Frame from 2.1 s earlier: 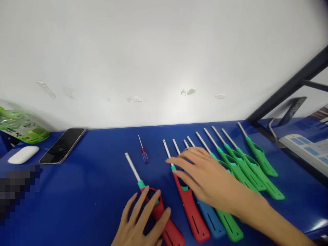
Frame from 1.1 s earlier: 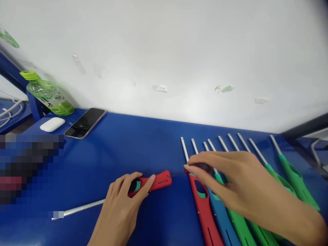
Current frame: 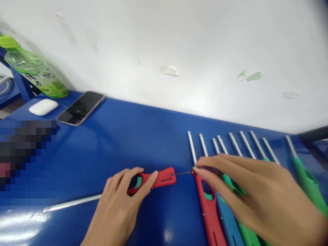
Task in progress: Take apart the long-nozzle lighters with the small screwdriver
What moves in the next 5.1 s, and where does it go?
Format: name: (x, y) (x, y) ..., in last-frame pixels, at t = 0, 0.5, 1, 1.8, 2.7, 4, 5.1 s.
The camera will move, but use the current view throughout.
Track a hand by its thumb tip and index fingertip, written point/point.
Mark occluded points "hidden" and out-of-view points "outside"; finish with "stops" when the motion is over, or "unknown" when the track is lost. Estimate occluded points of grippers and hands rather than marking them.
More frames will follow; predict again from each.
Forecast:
small purple-handled screwdriver: (195, 172) (189, 173) (182, 173) (186, 174) (189, 170) (186, 177) (185, 175)
left hand: (126, 190)/(155, 176) (126, 189)/(155, 175) (128, 190)/(156, 174) (130, 190)/(156, 175) (134, 188)/(156, 175) stops
right hand: (204, 172)/(194, 171) (214, 178)/(184, 173) (185, 177)/(175, 182) (188, 183)/(183, 184) (193, 172)/(178, 170) (190, 182)/(183, 183) (188, 179)/(178, 174)

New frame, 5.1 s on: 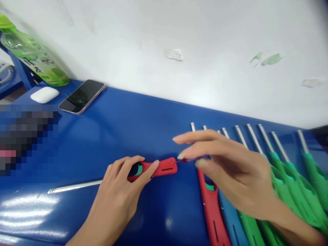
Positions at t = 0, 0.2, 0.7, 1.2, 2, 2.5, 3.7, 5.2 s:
small purple-handled screwdriver: (187, 160) (191, 157) (188, 156) (188, 153) (191, 160) (184, 159) (225, 167) (229, 154)
left hand: (135, 175)/(157, 163) (136, 175)/(156, 163) (135, 175)/(157, 162) (134, 176)/(157, 163) (137, 175)/(157, 162) (131, 177)/(160, 165) (129, 179)/(159, 167) (133, 179)/(160, 166)
right hand: (190, 166)/(179, 160) (195, 160)/(190, 154) (191, 162)/(191, 161) (193, 154)/(184, 149) (178, 161)/(174, 160) (183, 158)/(178, 166) (176, 163)/(182, 171) (190, 167)/(185, 174)

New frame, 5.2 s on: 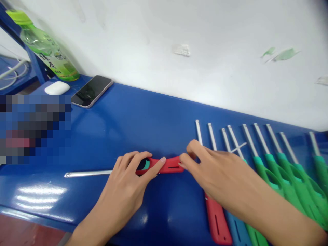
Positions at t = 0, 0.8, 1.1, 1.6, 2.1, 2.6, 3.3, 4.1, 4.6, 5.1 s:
small purple-handled screwdriver: (235, 150) (237, 161) (222, 171) (214, 159) (229, 156) (227, 155) (248, 153) (238, 157) (252, 159) (261, 162)
red long-nozzle lighter body: (156, 165) (166, 172) (176, 165) (172, 155) (164, 158) (166, 161) (167, 170) (167, 169) (169, 170) (171, 170)
metal lighter nozzle with green collar and wires: hidden hidden hidden hidden hidden hidden (92, 173) (93, 167) (105, 168) (108, 166)
green plastic lighter trigger: hidden hidden hidden hidden hidden hidden (157, 170) (151, 169) (152, 200) (152, 200)
left hand: (137, 171)/(164, 160) (146, 178)/(161, 167) (130, 173)/(148, 166) (131, 162)/(134, 158) (134, 163)/(147, 155) (139, 167)/(148, 163) (139, 165)/(146, 146) (133, 167)/(143, 165) (151, 164)/(163, 159) (148, 158)/(161, 159)
right hand: (194, 162)/(189, 168) (174, 181)/(179, 173) (194, 168)/(196, 168) (190, 157)/(190, 155) (179, 164)/(174, 150) (176, 165)/(172, 152) (187, 148)/(184, 136) (189, 162)/(185, 164) (194, 163)/(187, 163) (210, 166)/(195, 167)

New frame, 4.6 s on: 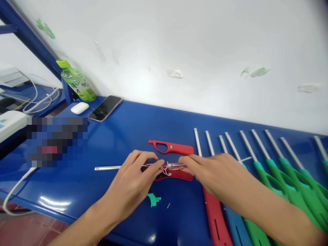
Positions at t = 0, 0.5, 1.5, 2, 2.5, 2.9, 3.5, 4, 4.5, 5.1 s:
small purple-handled screwdriver: (242, 161) (251, 163) (249, 180) (247, 183) (244, 173) (229, 168) (231, 168) (230, 155) (230, 145) (222, 135)
red long-nozzle lighter body: (169, 174) (171, 174) (165, 172) (165, 172) (164, 172) (164, 171) (165, 169) (168, 147) (169, 145) (172, 140)
metal lighter nozzle with green collar and wires: (115, 167) (117, 167) (125, 169) (125, 169) (122, 169) (122, 169) (120, 172) (123, 150) (124, 142) (121, 114)
clear lighter fuel tank: (177, 166) (179, 167) (177, 195) (178, 195) stops
small metal valve lever: hidden hidden (163, 196) (143, 183) stops
left hand: (153, 168)/(163, 162) (151, 163)/(162, 163) (151, 193)/(167, 197) (138, 183)/(147, 184) (131, 177)/(139, 163) (131, 172)/(137, 164) (136, 168)/(140, 168) (132, 151)/(135, 150) (135, 147)/(136, 145) (137, 121)/(135, 112)
right hand: (192, 167)/(185, 168) (207, 170)/(193, 171) (204, 195)/(194, 207) (209, 205)/(196, 211) (184, 183)/(180, 172) (185, 174)/(175, 165) (187, 175)/(176, 164) (190, 152)/(182, 146) (193, 144)/(180, 133) (181, 139)/(180, 128)

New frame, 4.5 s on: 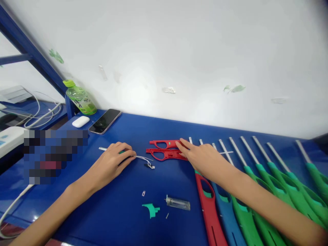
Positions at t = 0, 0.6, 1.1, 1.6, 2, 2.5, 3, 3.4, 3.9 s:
small purple-handled screwdriver: (222, 153) (214, 143) (214, 138) (207, 128) (222, 135) (214, 137) (212, 138) (215, 137) (213, 142)
red long-nozzle lighter body: (167, 154) (169, 149) (169, 149) (169, 149) (169, 149) (168, 149) (168, 149) (169, 143) (178, 132)
red lighter casing cover: (170, 144) (170, 144) (170, 144) (172, 132) (173, 142) (169, 147) (168, 148) (170, 142) (178, 130)
metal lighter nozzle with green collar and wires: (124, 153) (122, 127) (125, 128) (128, 129) (134, 125) (137, 122) stops
left hand: (134, 157)/(136, 156) (136, 133)/(135, 124) unknown
right hand: (189, 153)/(177, 143) (178, 148)/(176, 138) (178, 147)/(176, 138) (180, 141)/(177, 133) (188, 150)/(183, 140) (182, 155)/(178, 146) (180, 156)/(175, 146) (179, 149)/(177, 140) (200, 142)/(207, 145)

